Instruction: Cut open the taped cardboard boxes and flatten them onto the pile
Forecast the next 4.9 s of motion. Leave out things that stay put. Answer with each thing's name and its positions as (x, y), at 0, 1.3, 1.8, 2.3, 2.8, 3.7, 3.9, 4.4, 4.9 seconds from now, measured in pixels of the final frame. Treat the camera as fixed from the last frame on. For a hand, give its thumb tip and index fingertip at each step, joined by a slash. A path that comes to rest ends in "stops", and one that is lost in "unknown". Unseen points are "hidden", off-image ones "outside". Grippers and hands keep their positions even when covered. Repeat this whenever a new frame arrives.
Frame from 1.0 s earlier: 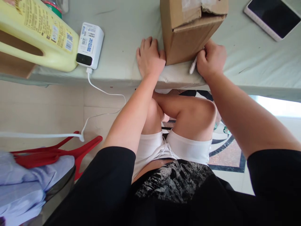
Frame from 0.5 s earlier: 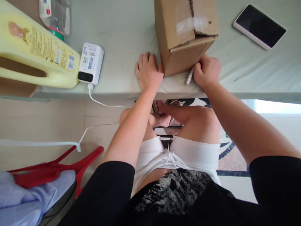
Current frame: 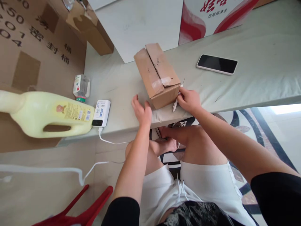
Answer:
small brown cardboard box: (158, 74) (155, 71) (158, 69) (158, 69) (159, 70) (149, 76) (143, 76) (139, 75) (144, 75)
white utility knife: (178, 99) (214, 95) (185, 98) (184, 95) (189, 95) (193, 95) stops
left hand: (147, 101)/(139, 94) (161, 100)/(162, 91) (163, 99)/(164, 89) (162, 99)/(164, 89) (162, 99)/(164, 89) (152, 104)/(146, 96) (140, 106)/(128, 96) (128, 100)/(123, 97) (133, 101)/(127, 96)
right hand: (179, 96)/(177, 95) (193, 91)/(182, 83) (173, 92)/(169, 88) (170, 90)/(168, 90) (174, 90)/(170, 91) (185, 100)/(187, 88) (185, 101)/(186, 89) (189, 98)/(187, 90) (189, 99)/(187, 90)

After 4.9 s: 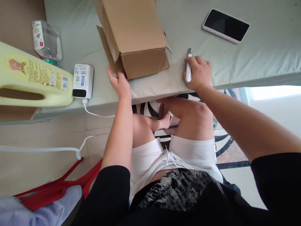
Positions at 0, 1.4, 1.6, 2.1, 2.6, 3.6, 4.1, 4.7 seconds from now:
small brown cardboard box: (134, 36) (141, 38) (144, 40) (150, 37) (152, 33) (154, 42) (146, 59) (139, 62)
white utility knife: (189, 67) (189, 65) (188, 66) (181, 72) stops
left hand: (120, 70)/(112, 63) (119, 63)/(120, 61) (123, 62)/(122, 61) (134, 64)/(126, 59) (117, 43)/(131, 55) unknown
right hand: (185, 73)/(184, 62) (189, 71)/(184, 57) (191, 68)/(183, 58) (173, 70)/(168, 59) (171, 65)/(176, 53) (196, 46)/(195, 58) (193, 46)/(191, 64) (178, 62)/(183, 54)

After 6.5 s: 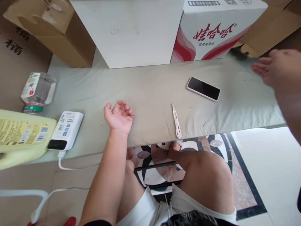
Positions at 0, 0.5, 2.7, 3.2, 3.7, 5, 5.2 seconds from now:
left hand: (107, 102)/(121, 104) (98, 106)/(109, 108) unknown
right hand: (262, 61)/(267, 60) (230, 89)/(231, 87) (185, 126)/(179, 117) (184, 119)/(185, 104) (181, 127)/(176, 112) (176, 126)/(166, 116) (178, 126)/(167, 113)

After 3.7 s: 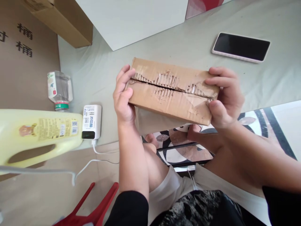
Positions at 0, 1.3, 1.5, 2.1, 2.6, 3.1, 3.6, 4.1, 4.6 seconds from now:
brown cardboard box with torn flaps: (172, 91) (170, 89) (170, 89) (171, 89) (170, 88) (155, 77) (167, 37) (178, 50) (157, 78)
right hand: (212, 104)/(203, 84) (205, 103)/(187, 94) (208, 103)/(190, 89) (211, 103)/(196, 90) (211, 100)/(208, 100) (198, 89)/(192, 81) (192, 108)/(183, 81) (208, 105)/(193, 85) (194, 107)/(186, 87)

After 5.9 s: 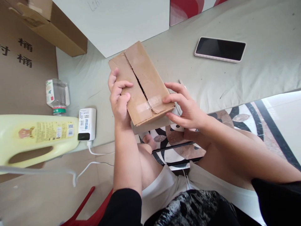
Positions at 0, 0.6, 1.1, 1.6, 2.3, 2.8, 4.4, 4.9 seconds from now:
white utility knife: (182, 85) (185, 92) (187, 95) (180, 89) (176, 87) (178, 85) (225, 110) (212, 120)
brown cardboard box with torn flaps: (141, 85) (141, 84) (140, 84) (141, 84) (141, 83) (141, 84) (153, 91) (148, 89)
left hand: (129, 94)/(130, 90) (128, 95)/(130, 89) (126, 92)/(129, 90) (129, 96)/(131, 88) (128, 94)/(130, 90) (126, 94)/(129, 90) (169, 127)/(149, 103) (160, 119)/(147, 110)
right hand: (168, 115)/(162, 103) (173, 110)/(167, 89) (186, 97)/(186, 79) (181, 95)/(181, 91) (176, 92)/(177, 89) (177, 90)/(174, 92) (198, 108)/(193, 101) (185, 113)/(176, 106)

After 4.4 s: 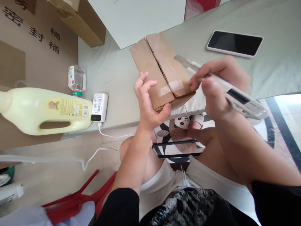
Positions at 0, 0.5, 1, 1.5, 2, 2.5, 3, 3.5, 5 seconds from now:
white utility knife: (223, 88) (211, 98) (208, 98) (215, 95) (192, 82) hidden hidden hidden hidden
brown cardboard box with torn flaps: (161, 72) (157, 69) (160, 67) (160, 66) (150, 65) (160, 64) (170, 50) (174, 50) (178, 55)
left hand: (172, 108)/(156, 84) (165, 99)/(154, 89) (163, 98)/(156, 92) (150, 94)/(140, 89) (120, 87)/(115, 81) (135, 85)/(126, 82) (141, 80)/(144, 80) unknown
right hand: (197, 81)/(195, 81) (187, 87)/(180, 87) (180, 89)/(176, 89) (186, 84)/(178, 96) (192, 87)/(190, 71) (183, 88)/(177, 78) (186, 79)/(189, 59) (180, 86)/(183, 79) (213, 58)/(207, 62)

